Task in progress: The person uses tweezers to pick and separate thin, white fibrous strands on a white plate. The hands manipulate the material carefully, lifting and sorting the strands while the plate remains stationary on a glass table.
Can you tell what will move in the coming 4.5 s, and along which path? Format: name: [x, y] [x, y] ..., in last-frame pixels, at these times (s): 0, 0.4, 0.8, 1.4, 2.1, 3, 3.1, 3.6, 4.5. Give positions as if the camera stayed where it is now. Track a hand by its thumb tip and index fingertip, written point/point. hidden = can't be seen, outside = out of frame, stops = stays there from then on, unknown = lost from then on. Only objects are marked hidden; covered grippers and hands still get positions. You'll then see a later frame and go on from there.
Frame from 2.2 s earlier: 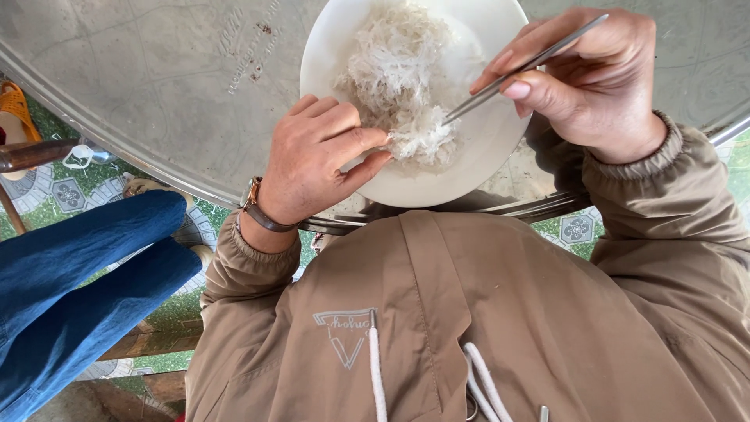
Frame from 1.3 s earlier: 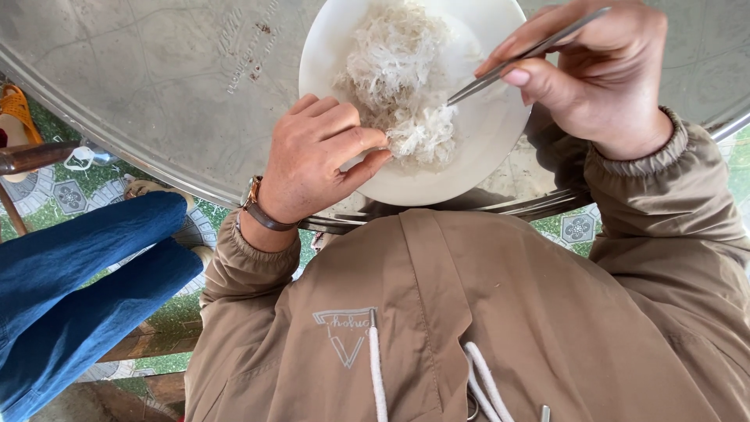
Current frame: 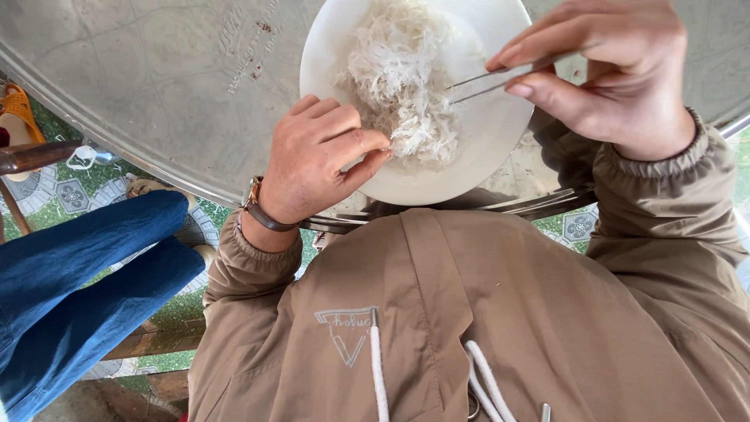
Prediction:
metal tweezers: [518, 71] [531, 65] [513, 109] [508, 66] [517, 72] [494, 71] [496, 71] [541, 67] [495, 61]
left hand: [391, 140]/[380, 148] [390, 139]/[380, 150] [392, 142]/[382, 151] [392, 142]/[380, 155] [394, 151]/[375, 133] [393, 145]/[378, 134] [390, 146]/[378, 136] stops
right hand: [502, 87]/[509, 65] [509, 87]/[512, 64] [496, 127]/[496, 105] [494, 79]/[496, 59] [506, 91]/[504, 72] [474, 87]/[481, 72] [482, 87]/[525, 87] [523, 92]/[520, 62] [473, 72]/[476, 64]

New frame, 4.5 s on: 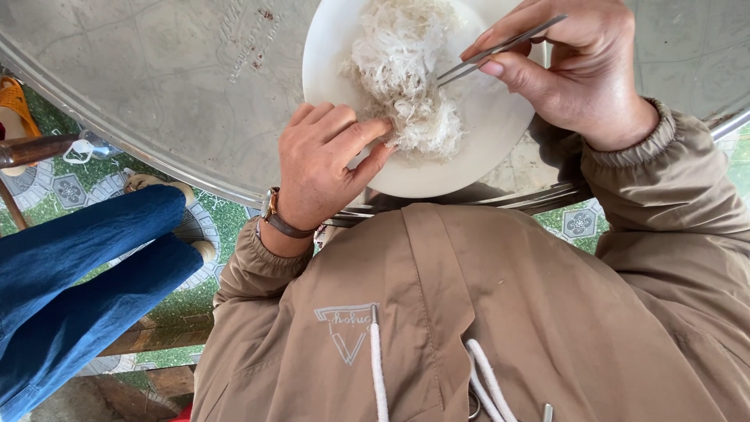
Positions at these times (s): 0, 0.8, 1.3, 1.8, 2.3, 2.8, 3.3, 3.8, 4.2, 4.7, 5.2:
metal tweezers: [502, 49] [541, 52] [506, 39] [508, 56] [547, 47] [499, 46] [535, 62] [519, 34] [494, 41] [519, 54] [493, 37]
right hand: [479, 60]/[481, 52] [530, 63]/[526, 49] [486, 48]/[491, 42] [506, 61]/[504, 52] [527, 66]/[527, 45] [482, 60]/[497, 63] [529, 70]/[524, 60] [544, 21]/[536, 19] [485, 44]/[493, 49] [534, 40]/[520, 32] [482, 40]/[486, 40]

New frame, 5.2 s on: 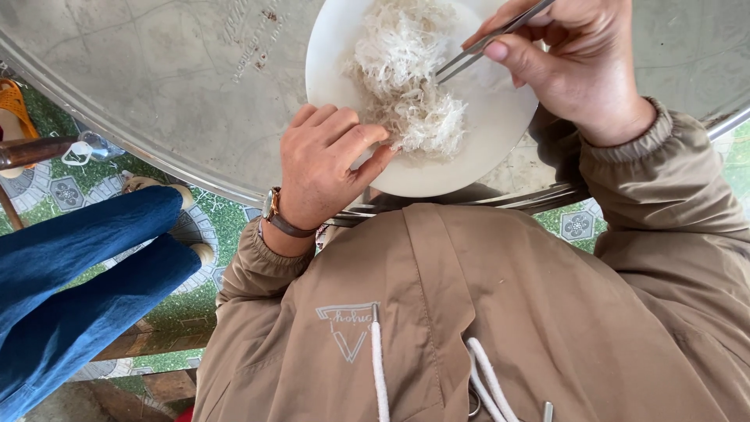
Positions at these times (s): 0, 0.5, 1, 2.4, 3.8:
metal tweezers: [495, 39] [516, 53] [539, 38] [520, 48] [566, 69]
right hand: [483, 41]/[487, 41] [517, 56]/[508, 40] [546, 32]/[538, 21] [528, 43]/[517, 39] [543, 89]/[546, 59]

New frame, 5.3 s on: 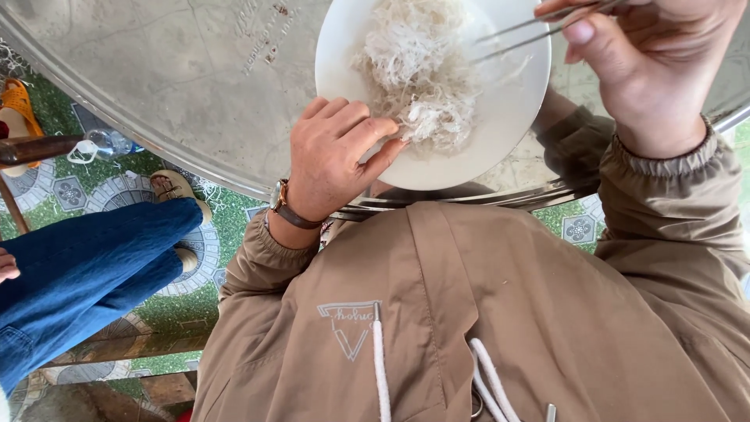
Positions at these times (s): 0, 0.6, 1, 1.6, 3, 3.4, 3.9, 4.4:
metal tweezers: [548, 26] [565, 38] [531, 51] [569, 37] [524, 15] [520, 38] [522, 28] [524, 19]
right hand: [558, 15]/[556, 17] [561, 37]/[562, 26] [526, 54]/[548, 60] [568, 46]/[565, 26] [515, 15]/[539, 10] [509, 41]/[512, 27] unknown

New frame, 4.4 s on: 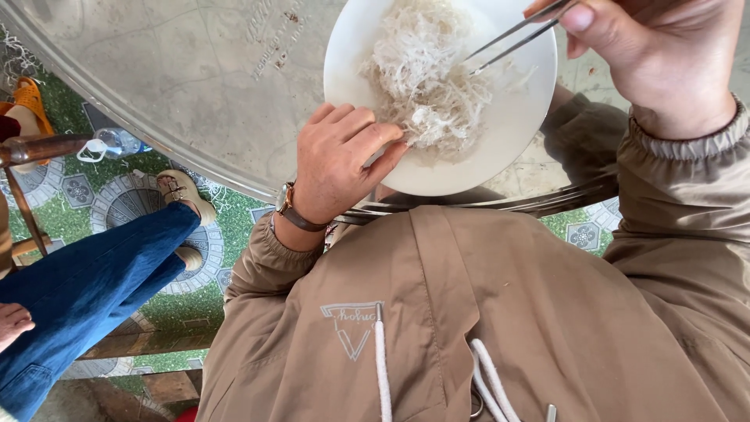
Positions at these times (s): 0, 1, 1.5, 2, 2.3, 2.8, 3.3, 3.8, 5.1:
metal tweezers: [530, 28] [543, 22] [554, 33] [547, 65] [585, 75] [558, 47] [520, 37] [510, 60] [503, 63]
right hand: [557, 6]/[559, 10] [611, 12]/[602, 26] [538, 33]/[548, 28] [527, 75]/[533, 69] [564, 81]/[572, 62] [541, 49]/[542, 46] [535, 30]/[538, 27] [515, 53]/[505, 54] [503, 57]/[501, 59]

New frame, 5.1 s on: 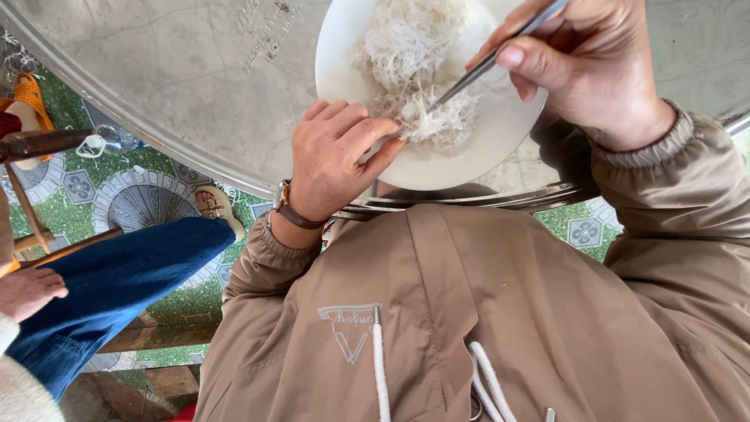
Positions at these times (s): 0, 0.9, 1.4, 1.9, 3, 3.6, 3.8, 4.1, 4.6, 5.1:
metal tweezers: [498, 55] [493, 44] [526, 50] [490, 40] [488, 39] [530, 51] [517, 42] [519, 56] [509, 25] [489, 41]
right hand: [497, 49]/[496, 51] [493, 35]/[489, 34] [538, 39]/[538, 32] [500, 29]/[501, 21] [505, 19]/[511, 41] [558, 33]/[558, 7] [538, 33]/[534, 24] [516, 63]/[510, 53] [540, 0]/[540, 6] [513, 24]/[509, 33]

